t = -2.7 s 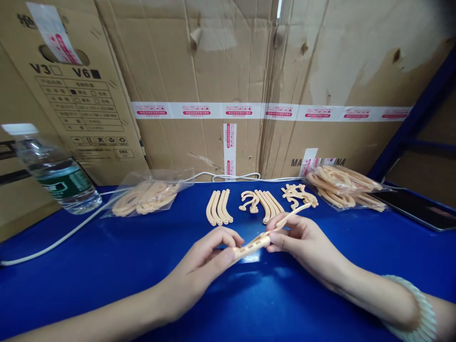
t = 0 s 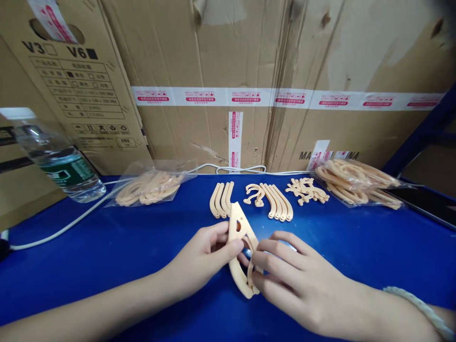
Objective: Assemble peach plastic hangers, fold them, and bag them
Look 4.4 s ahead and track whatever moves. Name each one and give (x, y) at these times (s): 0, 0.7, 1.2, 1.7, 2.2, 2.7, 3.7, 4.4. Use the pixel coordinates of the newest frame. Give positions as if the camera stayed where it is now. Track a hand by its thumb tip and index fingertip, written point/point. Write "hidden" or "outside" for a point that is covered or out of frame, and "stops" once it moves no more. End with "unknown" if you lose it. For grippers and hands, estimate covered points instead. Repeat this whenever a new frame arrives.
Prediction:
peach plastic hanger half: (240, 249) (237, 239) (231, 236) (231, 234) (230, 229) (231, 229) (233, 233) (239, 247)
curved peach hanger extension strip: (252, 270) (292, 219) (290, 190) (290, 200) (285, 198) (283, 201) (282, 192) (282, 192)
left hand: (252, 242)/(253, 240) (245, 225)/(246, 234) (238, 216)/(240, 228) (237, 215)/(238, 226) (242, 227)/(239, 214) (244, 230)/(240, 225) (244, 231)/(244, 227) (242, 239)/(241, 229)
right hand: (267, 279)/(253, 280) (277, 262)/(272, 273) (300, 202)/(294, 211) (301, 212)/(297, 214) (295, 214)/(288, 217) (294, 220)/(286, 224) (279, 249)/(261, 213) (268, 284)/(244, 264)

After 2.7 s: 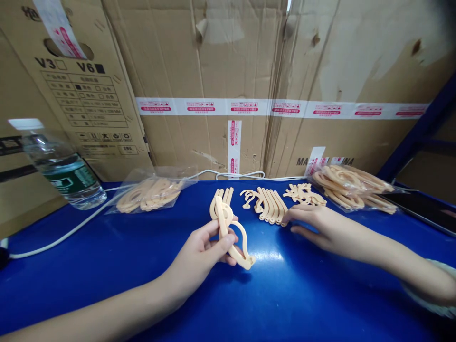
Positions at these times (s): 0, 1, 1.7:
peach plastic hanger half: (231, 235) (233, 239) (239, 253)
left hand: (244, 235)/(240, 231) (244, 237)/(244, 232) (242, 244)/(241, 234)
right hand: (292, 225)/(285, 230) (279, 254)/(260, 218) (268, 289)/(244, 269)

